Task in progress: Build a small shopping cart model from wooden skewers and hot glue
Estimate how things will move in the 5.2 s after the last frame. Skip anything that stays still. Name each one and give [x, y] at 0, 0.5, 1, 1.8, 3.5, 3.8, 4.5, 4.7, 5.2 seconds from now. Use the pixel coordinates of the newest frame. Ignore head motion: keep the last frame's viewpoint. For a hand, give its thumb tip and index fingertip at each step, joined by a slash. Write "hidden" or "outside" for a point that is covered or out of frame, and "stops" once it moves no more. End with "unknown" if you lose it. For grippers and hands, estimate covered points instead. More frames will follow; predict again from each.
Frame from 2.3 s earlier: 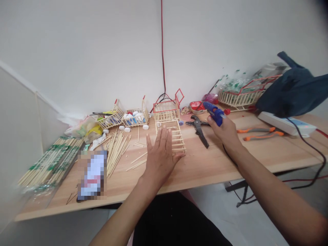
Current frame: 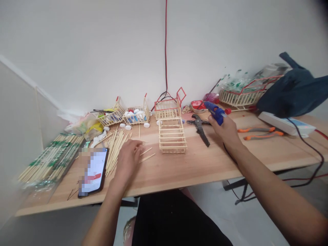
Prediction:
blue hot glue gun: [216, 112] [215, 112] [209, 104] [174, 125] hidden hidden [177, 125] stops
short wooden skewer piece: [144, 152] [141, 142] [138, 122] [142, 134] stops
left hand: [142, 147]/[144, 144] [135, 146]/[140, 146] [141, 127]/[143, 130] [144, 130]/[151, 132] stops
right hand: [209, 117]/[210, 113] [209, 118]/[211, 115] [199, 110]/[198, 115] [170, 133]/[173, 137] unknown

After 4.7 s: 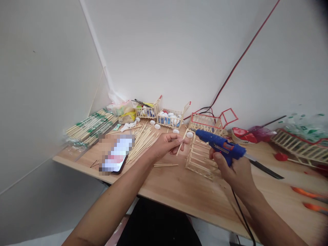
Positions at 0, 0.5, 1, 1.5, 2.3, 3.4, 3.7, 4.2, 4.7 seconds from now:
blue hot glue gun: [223, 146] [222, 145] [218, 145] [216, 145] [216, 146] [216, 146] [218, 146] stops

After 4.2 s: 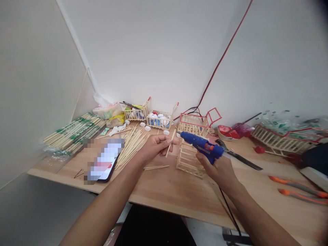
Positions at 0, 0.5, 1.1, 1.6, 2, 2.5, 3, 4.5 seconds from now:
blue hot glue gun: [204, 146] [205, 145] [204, 145] [204, 151] [197, 155] [194, 156] stops
short wooden skewer piece: [171, 143] [171, 143] [171, 144] [169, 141] [161, 135] stops
left hand: [174, 140]/[176, 145] [173, 140]/[175, 145] [173, 141]/[176, 147] [171, 138]/[173, 142] [164, 131]/[162, 134] stops
right hand: [196, 152]/[196, 148] [198, 151]/[196, 147] [198, 151]/[196, 148] [197, 158]/[198, 159] [192, 161]/[196, 163] [190, 163]/[194, 164] [190, 164]/[191, 164] [188, 165]/[192, 166]

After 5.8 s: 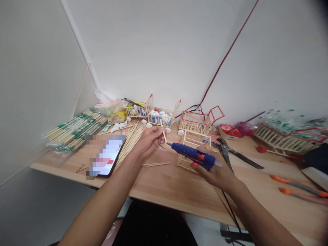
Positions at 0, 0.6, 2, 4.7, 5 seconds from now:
blue hot glue gun: [195, 155] [195, 155] [195, 155] [308, 181] [304, 190]
short wooden skewer piece: [163, 133] [163, 133] [164, 133] [185, 122] [194, 128]
left hand: [167, 130]/[163, 134] [166, 130]/[163, 133] [167, 130]/[165, 134] [186, 123]/[184, 120] [196, 132]/[196, 131]
right hand: [189, 163]/[195, 165] [189, 163]/[196, 165] [189, 163]/[198, 166] [315, 191]/[324, 188] [306, 197]/[307, 186]

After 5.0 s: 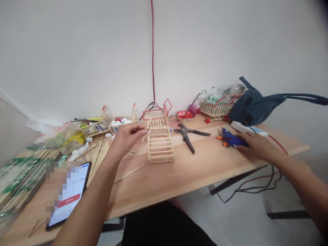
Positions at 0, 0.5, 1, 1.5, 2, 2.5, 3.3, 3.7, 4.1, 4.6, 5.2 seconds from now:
short wooden skewer piece: [146, 130] [159, 132] [161, 132] [160, 134] stops
left hand: [148, 132]/[148, 131] [161, 133]/[160, 137] [161, 132]/[160, 138] [160, 134]/[159, 136] [160, 135]/[159, 137] [161, 131]/[162, 135] [134, 133]/[137, 132] [135, 134]/[138, 135] stops
right hand: [235, 144]/[234, 136] [188, 107]/[184, 111] [181, 115]/[179, 117] [179, 117]/[177, 120] [178, 118]/[176, 121] [178, 117]/[177, 120] [157, 136]/[157, 135] [156, 137]/[157, 137] [155, 137]/[157, 137] [162, 127]/[156, 121] [151, 163]/[152, 141]

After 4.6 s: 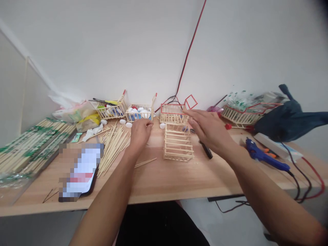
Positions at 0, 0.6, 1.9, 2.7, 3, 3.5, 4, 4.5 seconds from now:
short wooden skewer piece: hidden hidden [149, 146] [149, 135] [181, 124] stops
left hand: [151, 125]/[154, 126] [151, 125]/[154, 127] [146, 149]/[148, 151] [151, 136]/[153, 138] [179, 127]/[179, 129] [183, 128]/[183, 130] [184, 128]/[184, 130] [183, 125]/[184, 126]
right hand: [188, 123]/[181, 115] [167, 158]/[170, 135] [209, 112]/[202, 110] [208, 113]/[201, 112] [203, 115]/[197, 113] [202, 115]/[196, 114] stops

